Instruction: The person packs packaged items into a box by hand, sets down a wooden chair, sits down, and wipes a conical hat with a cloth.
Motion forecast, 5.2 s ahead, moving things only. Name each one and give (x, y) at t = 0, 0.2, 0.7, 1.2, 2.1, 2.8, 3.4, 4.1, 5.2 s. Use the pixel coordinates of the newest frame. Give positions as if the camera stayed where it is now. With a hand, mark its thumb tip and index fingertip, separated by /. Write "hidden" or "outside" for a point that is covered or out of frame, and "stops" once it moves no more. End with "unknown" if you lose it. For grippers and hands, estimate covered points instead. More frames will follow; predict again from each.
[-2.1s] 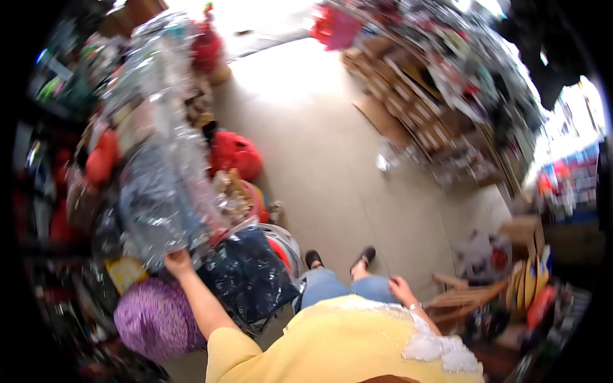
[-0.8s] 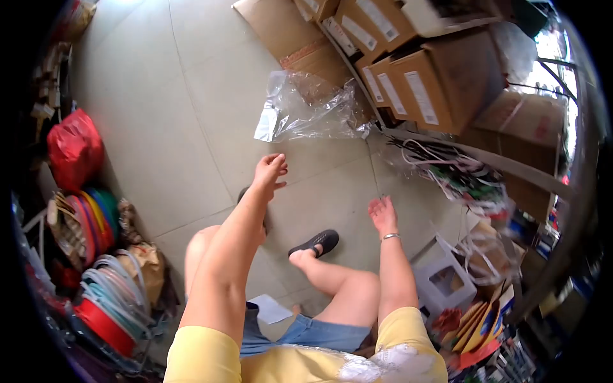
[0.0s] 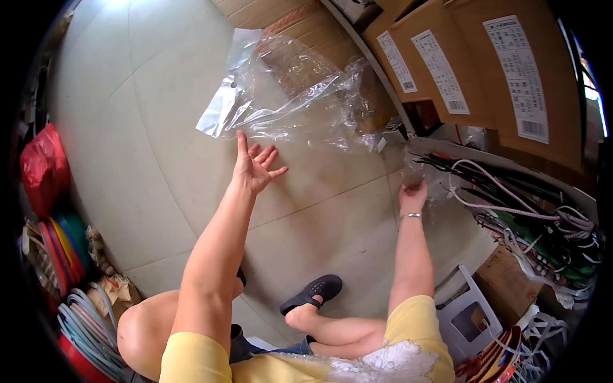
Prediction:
clear plastic bag with white header: (287, 94) (274, 91) (219, 246) hidden hidden hidden hidden hidden hidden
plain clear plastic bag: (426, 179) (432, 200) (438, 296) hidden hidden hidden hidden hidden hidden
left hand: (247, 130)/(261, 141) (255, 121)/(259, 125) (195, 297)/(183, 284) unknown
right hand: (424, 180)/(420, 179) (429, 211)/(426, 209) (443, 340)/(447, 329) unknown

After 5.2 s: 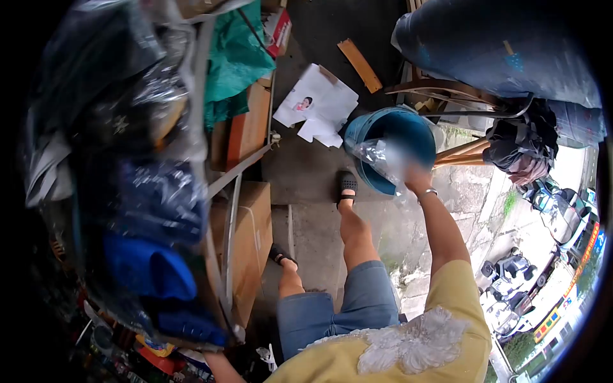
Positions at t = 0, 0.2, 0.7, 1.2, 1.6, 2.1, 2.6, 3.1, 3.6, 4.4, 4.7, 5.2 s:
small knotted plastic bag of items: (182, 292) (182, 292) (182, 292) (182, 292) (182, 292) (182, 292) (182, 274) (174, 280) (97, 300) (62, 252) stops
left hand: (209, 306)/(212, 299) (218, 303)/(221, 299) (228, 302)/(230, 298) (207, 296)/(209, 285) (206, 334)/(200, 328) (233, 350)/(237, 345) (188, 344)/(193, 340) (165, 328)/(167, 326) (117, 303)/(116, 297) (67, 250)/(62, 242) (67, 244)/(64, 239) (63, 242)/(61, 236)
right hand: (405, 171)/(408, 163) (393, 149)/(394, 144) (386, 146)/(393, 139) (355, 251)/(355, 245) (233, 331)/(232, 325) (189, 315)/(193, 313) (178, 283)/(176, 273) (170, 290)/(170, 283) (93, 306)/(92, 305) (60, 266)/(54, 262) (72, 246)/(75, 239) (70, 241)/(75, 238)

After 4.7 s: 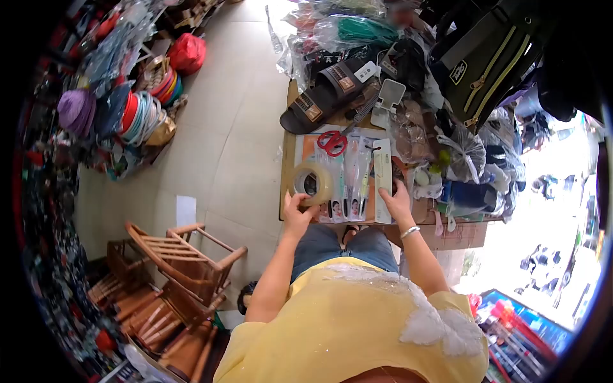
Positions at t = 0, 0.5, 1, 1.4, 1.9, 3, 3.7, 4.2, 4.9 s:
roll of clear packing tape: (312, 183) (298, 182) (388, 147) (383, 157) (383, 157) (383, 157) (387, 154) (423, 98) (261, 102)
bunch of packaged toothbrushes: (354, 179) (343, 179) (339, 189) (340, 180) (336, 183) (299, 187) (310, 200) (273, 231) (181, 201)
left hand: (316, 207)/(307, 198) (297, 205)/(291, 194) (371, 167)/(375, 151) (328, 185)/(316, 165) (339, 183)/(328, 181) (287, 209)/(314, 202) (296, 214)/(312, 202) (264, 248)/(275, 227) (169, 217)/(185, 200)
right hand: (383, 189)/(393, 178) (354, 191)/(371, 185) (340, 205)/(367, 189) (349, 201)/(363, 190) (332, 197)/(346, 188) (331, 192)/(328, 187) (383, 178)/(389, 160) (420, 108)/(424, 103) (187, 182)/(190, 161)

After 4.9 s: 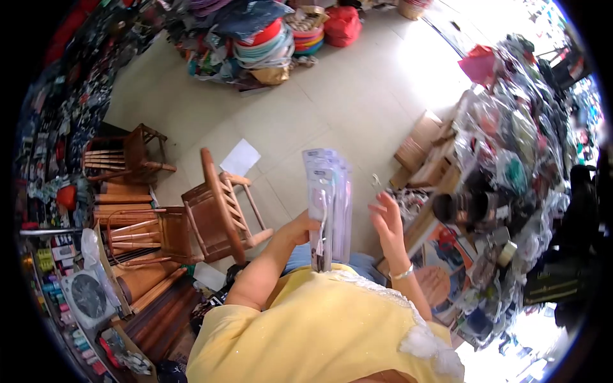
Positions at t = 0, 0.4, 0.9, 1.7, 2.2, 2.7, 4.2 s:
bunch of packaged toothbrushes: (328, 206) (262, 138) (211, 73) (134, 65) (105, 94) (85, 105) (65, 180)
left hand: (319, 224)/(334, 210) (257, 156)/(283, 149) (213, 82)/(226, 83) (133, 62)/(134, 71) (102, 92)/(107, 97) (83, 107)/(86, 106) (61, 177)/(67, 182)
right hand: (377, 216)/(384, 193) (255, 82)/(248, 92) (192, 45)/(193, 60) (132, 63)/(137, 65) (112, 72)/(112, 77) (128, 61)/(131, 61) (64, 178)/(67, 187)

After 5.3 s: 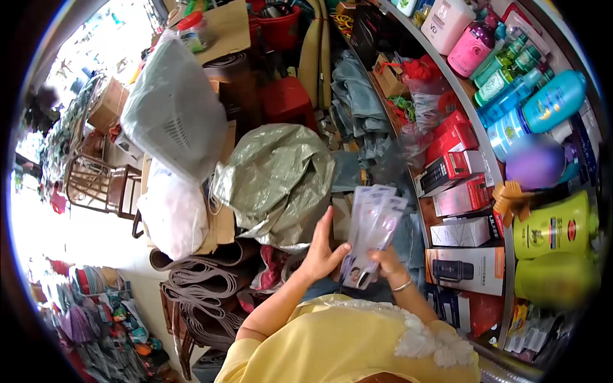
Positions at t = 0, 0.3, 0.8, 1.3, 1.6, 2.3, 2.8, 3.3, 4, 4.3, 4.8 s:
bunch of packaged toothbrushes: (373, 235) (392, 153) (369, 67) (378, 60) (386, 59) (296, 3) outside (292, 28) (285, 18) outside outside
left hand: (349, 246)/(330, 210) (327, 163)/(316, 137) (313, 154)/(298, 129) (311, 153)/(295, 130) (311, 159)/(297, 136) (243, 56)/(237, 52) (226, 46)/(214, 43) (226, 47)/(214, 44) (225, 49)/(215, 47) (226, 40)/(219, 46) outside
right hand: (371, 252)/(366, 229) (394, 169)/(386, 155) (373, 73)/(365, 69) (382, 67)/(373, 64) (389, 67)/(385, 65) (299, 5)/(298, 7) outside/(311, 3) (300, 20)/(294, 30) (287, 12)/(287, 21) outside outside

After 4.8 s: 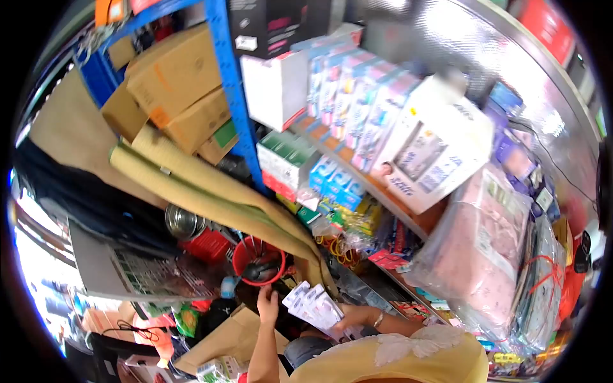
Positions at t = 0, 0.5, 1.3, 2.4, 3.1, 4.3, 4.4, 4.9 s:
bunch of packaged toothbrushes: (317, 309) (363, 308) outside (560, 121) (523, 132) (523, 138) (523, 138) (520, 112)
white cardboard toothbrush box: (433, 146) (433, 146) (444, 144) (410, 147) (418, 140) (413, 147) (412, 149) (419, 148)
left hand: (275, 293)/(270, 286) (443, 126)/(449, 103) (422, 1)/(444, 22) (496, 201)/(518, 186) (426, 98)/(428, 84) (469, 114)/(463, 113) (468, 114)/(462, 114) (468, 119)/(464, 116)
right hand: (335, 330)/(320, 308) (368, 342)/(372, 299) outside/(506, 359) (586, 135)/(561, 110) (542, 128)/(526, 115) (544, 138)/(529, 127) (545, 138)/(530, 127) (537, 104)/(524, 98)

